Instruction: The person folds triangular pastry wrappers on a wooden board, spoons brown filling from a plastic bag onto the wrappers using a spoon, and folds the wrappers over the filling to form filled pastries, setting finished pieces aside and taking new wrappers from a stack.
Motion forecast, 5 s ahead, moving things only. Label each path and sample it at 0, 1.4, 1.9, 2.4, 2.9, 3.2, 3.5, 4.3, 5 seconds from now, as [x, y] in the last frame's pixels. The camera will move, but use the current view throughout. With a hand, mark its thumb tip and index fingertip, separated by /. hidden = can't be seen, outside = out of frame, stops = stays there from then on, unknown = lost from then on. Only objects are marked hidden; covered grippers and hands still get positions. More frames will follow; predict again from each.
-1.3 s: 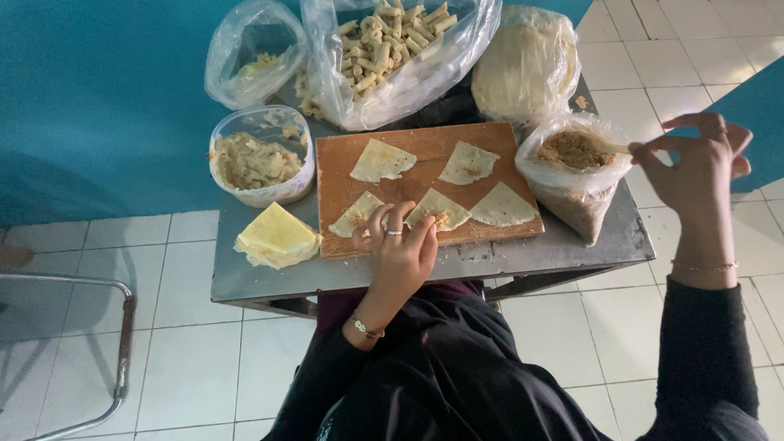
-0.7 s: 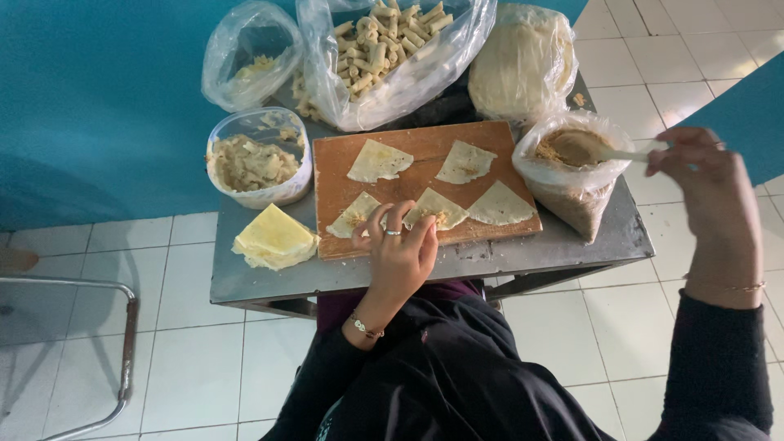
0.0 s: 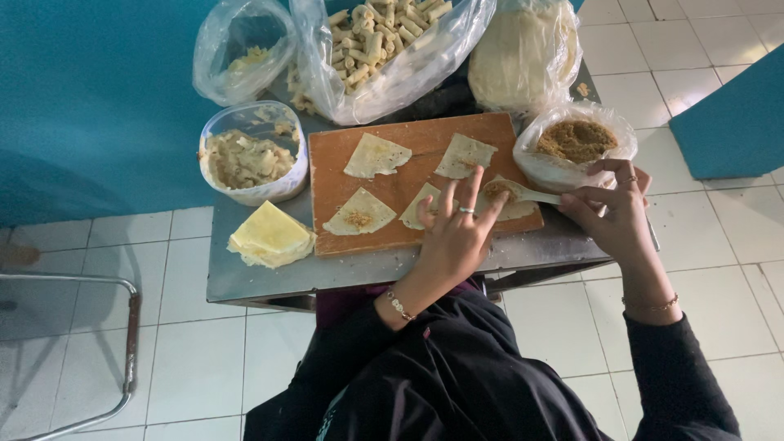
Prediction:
pale plastic spoon: [522, 195] [497, 141] [488, 138] [490, 138] [417, 133] [400, 136] stops
left hand: [479, 225]/[505, 197] [425, 179]/[452, 150] [431, 171]/[449, 145] [435, 177]/[455, 156] [353, 179]/[377, 146] [350, 183]/[370, 148] [347, 181]/[364, 149] [352, 182]/[365, 153] [350, 186]/[366, 157]
right hand: [560, 209]/[568, 199] [539, 139]/[545, 130] [517, 139]/[523, 131] [522, 137]/[528, 129] [453, 130]/[460, 120] [430, 131]/[436, 123] [424, 133]/[427, 123] [425, 133]/[427, 122] [430, 132]/[434, 122]

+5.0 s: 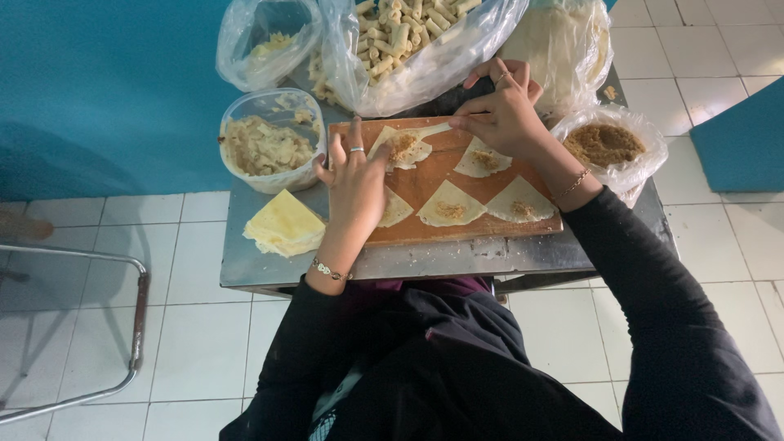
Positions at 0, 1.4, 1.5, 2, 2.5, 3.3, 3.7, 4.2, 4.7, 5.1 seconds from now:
pale plastic spoon: [423, 132] [628, 143] stops
left hand: [370, 178]/[387, 150] [428, 212]/[419, 207] [427, 211]/[421, 208] [442, 207]/[439, 198] [445, 212]/[456, 183] [456, 221]/[448, 210] [449, 215]/[448, 206] [448, 206]/[445, 202] [449, 218]/[447, 210] [449, 207]/[439, 204]
right hand: [454, 129]/[459, 118] [488, 212]/[499, 190] [481, 214]/[492, 196] [477, 207]/[490, 201] [464, 220]/[483, 176] [467, 225]/[461, 190] [471, 211]/[470, 184] [463, 214]/[461, 205] [465, 221]/[456, 204] [460, 214]/[456, 200]

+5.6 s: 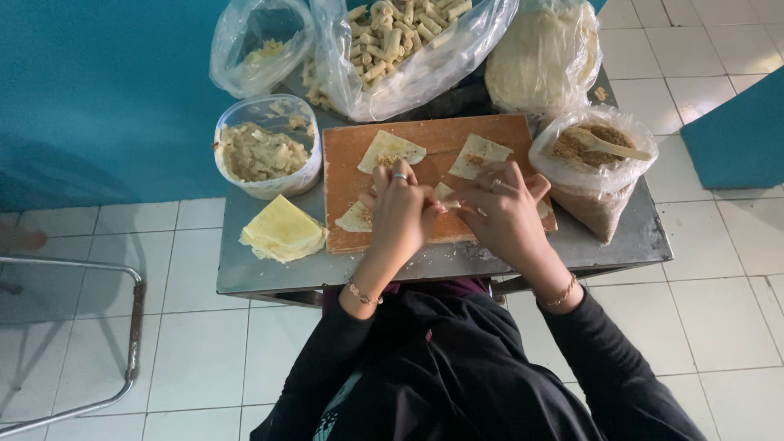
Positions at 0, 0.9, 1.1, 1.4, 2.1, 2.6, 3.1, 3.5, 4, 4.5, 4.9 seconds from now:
triangular pastry wrapper: [443, 197] [439, 197] [440, 191] [440, 192] [440, 180] [429, 173] hidden hidden hidden hidden hidden
left hand: [441, 209]/[435, 208] [436, 202]/[433, 198] [426, 204]/[433, 194] [426, 205]/[433, 196] [422, 197]/[434, 169] [341, 223]/[348, 203] [346, 218]/[340, 207] [354, 225]/[346, 219] [352, 225]/[352, 207] [371, 211]/[370, 186] [362, 219]/[350, 190]
right hand: [455, 214]/[447, 195] [449, 210]/[443, 196] [453, 204]/[443, 185] [447, 204]/[444, 188] [464, 198]/[444, 181] [435, 180]/[430, 171] [375, 54]/[381, 36] [405, 215]/[416, 197] [396, 215]/[403, 204] [397, 218]/[395, 190] [395, 218]/[396, 190]

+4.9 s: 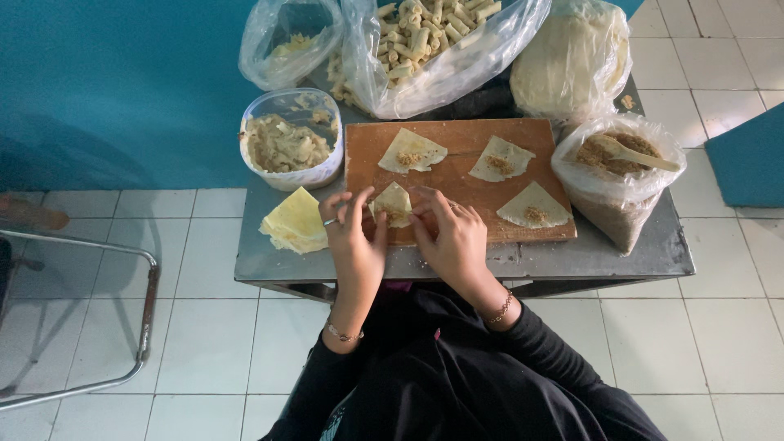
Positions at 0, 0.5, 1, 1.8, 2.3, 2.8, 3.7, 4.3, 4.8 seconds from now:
triangular pastry wrapper: [392, 206] [399, 204] [398, 206] [393, 201] [389, 196] [385, 194] [386, 188] stops
left hand: [380, 215]/[370, 187] [390, 213]/[394, 190] [392, 218]/[396, 183] [390, 231]/[393, 211] [396, 220]/[393, 206] [389, 208]/[389, 197] [384, 211]/[386, 200] [387, 206]/[388, 199] [390, 202]/[389, 194]
right hand: [412, 216]/[414, 189] [415, 216]/[418, 185] [414, 213]/[421, 176] [408, 232]/[406, 175] [408, 211]/[402, 183] [407, 207]/[403, 195] [403, 207]/[400, 198] [403, 208]/[401, 196] [405, 203]/[400, 190]

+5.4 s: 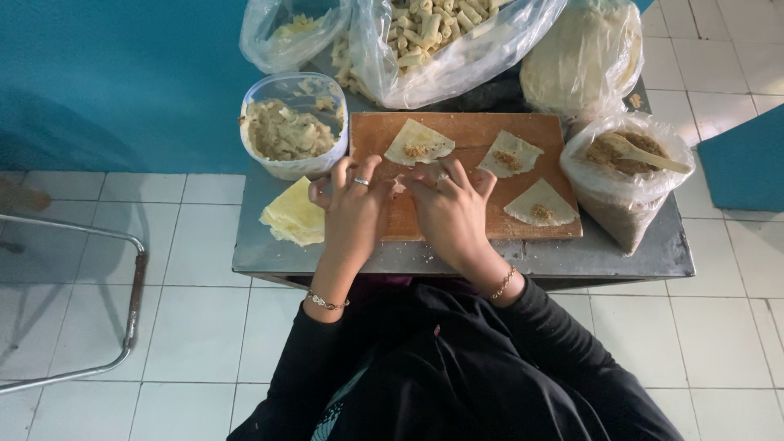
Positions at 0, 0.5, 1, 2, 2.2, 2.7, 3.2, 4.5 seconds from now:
triangular pastry wrapper: [398, 186] [398, 177] [393, 170] hidden hidden hidden hidden hidden
left hand: [392, 195]/[392, 189] [382, 195]/[392, 173] [362, 201]/[379, 192] [394, 204]/[407, 186] [458, 211]/[453, 201] [500, 213]/[502, 201] [524, 202]/[534, 189] [537, 222]/[528, 212]
right hand: [414, 196]/[404, 186] [422, 194]/[403, 170] [421, 186]/[397, 163] [497, 85]/[496, 50] [564, 171]/[571, 161] [560, 219]/[571, 210] [560, 215]/[571, 206] [558, 220]/[568, 177]

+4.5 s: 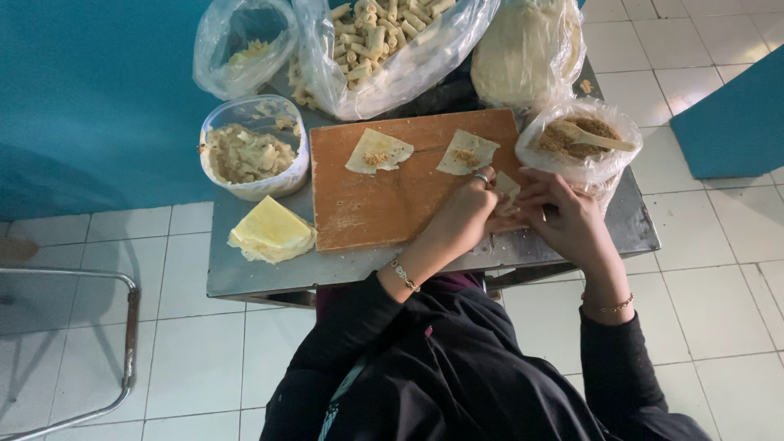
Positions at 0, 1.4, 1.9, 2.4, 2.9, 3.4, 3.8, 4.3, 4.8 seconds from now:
triangular pastry wrapper: [506, 194] [505, 192] [504, 188] [505, 187] [504, 185] [502, 183] [502, 179] [500, 173] [495, 168]
left hand: [506, 215]/[497, 206] [500, 208]/[497, 196] [495, 201]/[493, 191] [495, 199]/[493, 196] [484, 199]/[489, 198] [487, 193]/[495, 186] [483, 190]/[491, 188] [483, 186]/[487, 183] [466, 182]/[484, 157]
right hand: [524, 210]/[527, 169] [520, 207]/[514, 186] [518, 203]/[512, 193] [519, 204]/[509, 190] [518, 200]/[510, 185] [519, 198]/[510, 180] [519, 194]/[510, 176] [520, 191]/[504, 166] [511, 178]/[503, 165]

